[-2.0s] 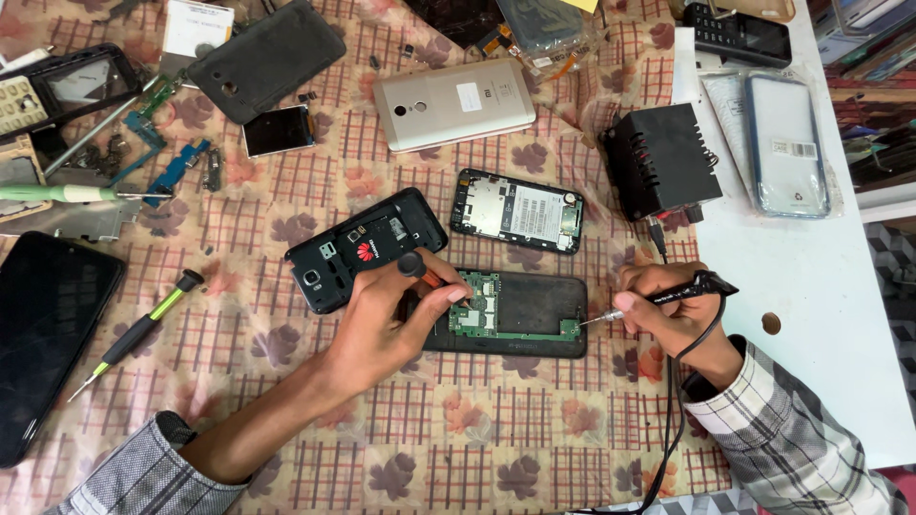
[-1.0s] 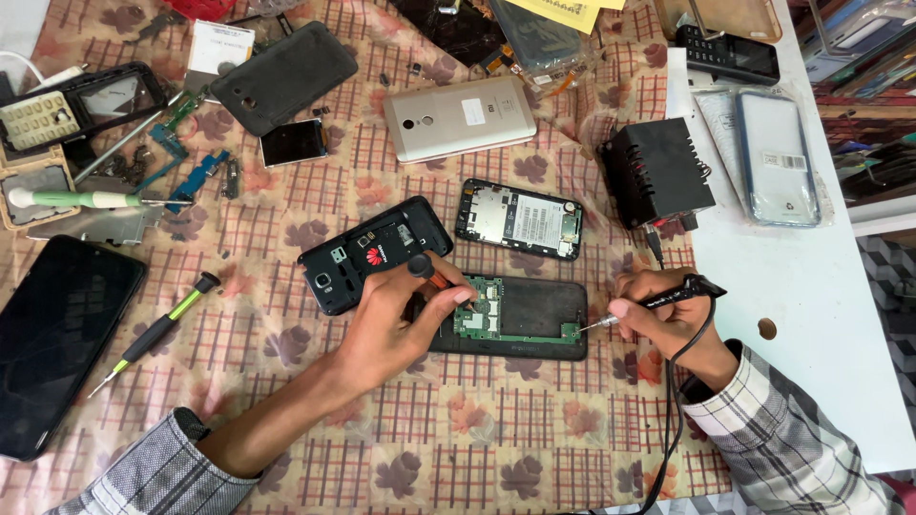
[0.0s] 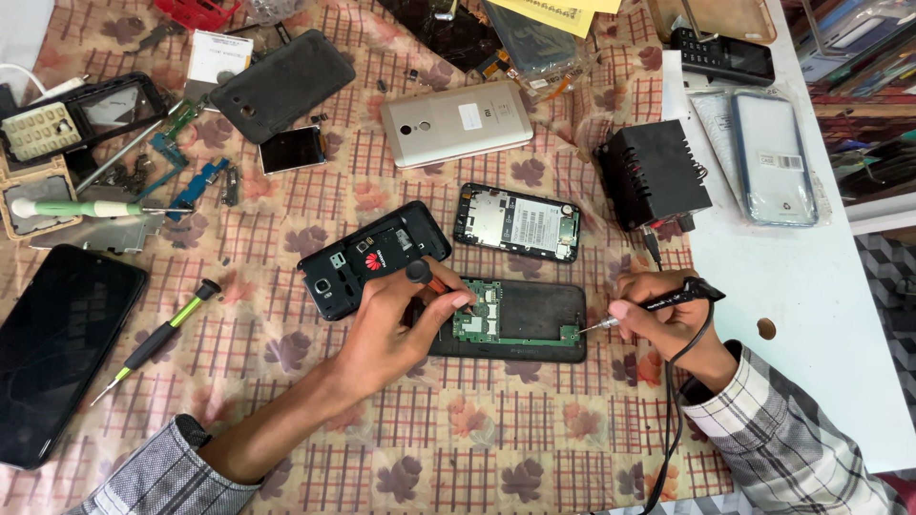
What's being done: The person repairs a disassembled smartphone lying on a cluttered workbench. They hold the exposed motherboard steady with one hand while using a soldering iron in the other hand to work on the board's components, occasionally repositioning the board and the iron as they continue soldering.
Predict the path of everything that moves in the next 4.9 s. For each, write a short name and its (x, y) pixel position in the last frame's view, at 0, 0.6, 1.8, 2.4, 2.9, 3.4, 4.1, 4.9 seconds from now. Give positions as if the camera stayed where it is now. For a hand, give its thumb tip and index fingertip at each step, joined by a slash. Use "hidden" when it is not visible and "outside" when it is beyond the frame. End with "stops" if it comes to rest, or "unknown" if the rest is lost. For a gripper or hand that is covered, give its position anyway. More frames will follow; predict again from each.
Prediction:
orange screwdriver with black cap: (437, 286) (485, 378) (515, 304) (440, 286) (435, 296) stops
left hand: (460, 298)/(462, 293) (509, 375)/(521, 384) (542, 313)/(548, 310) (461, 291)/(471, 284) (456, 301)/(464, 298) (452, 300)/(459, 296) stops

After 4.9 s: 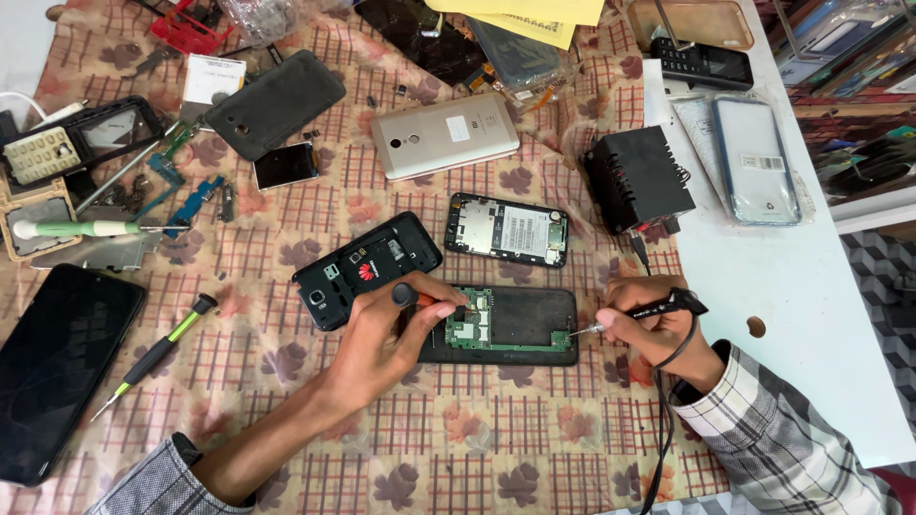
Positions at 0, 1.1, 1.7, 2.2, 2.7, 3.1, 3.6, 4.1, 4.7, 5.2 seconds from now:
black corded soldering iron: (641, 312) (572, 319) (563, 359) (565, 337) stops
right hand: (603, 312)/(622, 329) (538, 326)/(537, 317) (527, 354)/(532, 347) (530, 338)/(537, 331) stops

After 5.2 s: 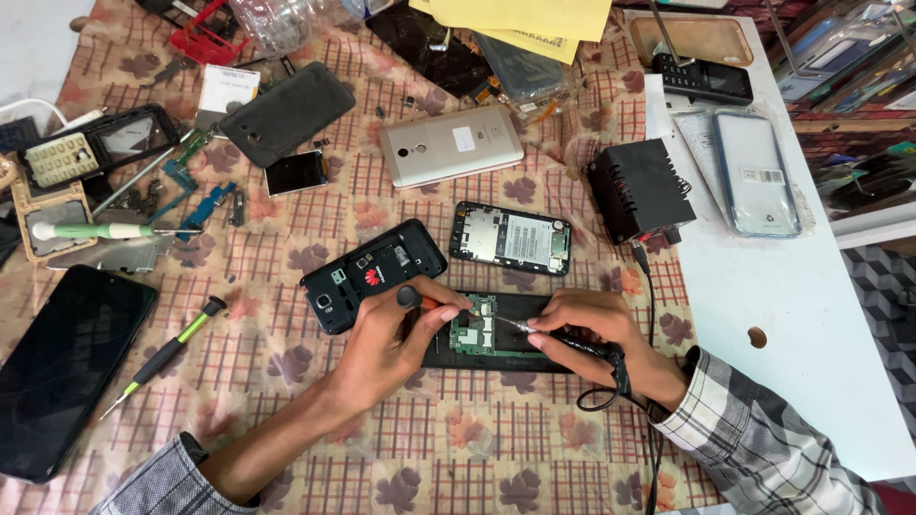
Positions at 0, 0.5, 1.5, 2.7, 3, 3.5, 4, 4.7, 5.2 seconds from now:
black corded soldering iron: (565, 340) (561, 343) (563, 333) (559, 329) (546, 353) (530, 356) (552, 357) (560, 340) (560, 339)
right hand: (534, 343)/(537, 336) (530, 350)/(530, 328) (540, 335)/(530, 322) (533, 335)/(526, 317) (523, 356)/(517, 338) (528, 377)/(510, 350) (530, 360)/(526, 348) (540, 343)/(534, 331) (537, 343)/(531, 327)

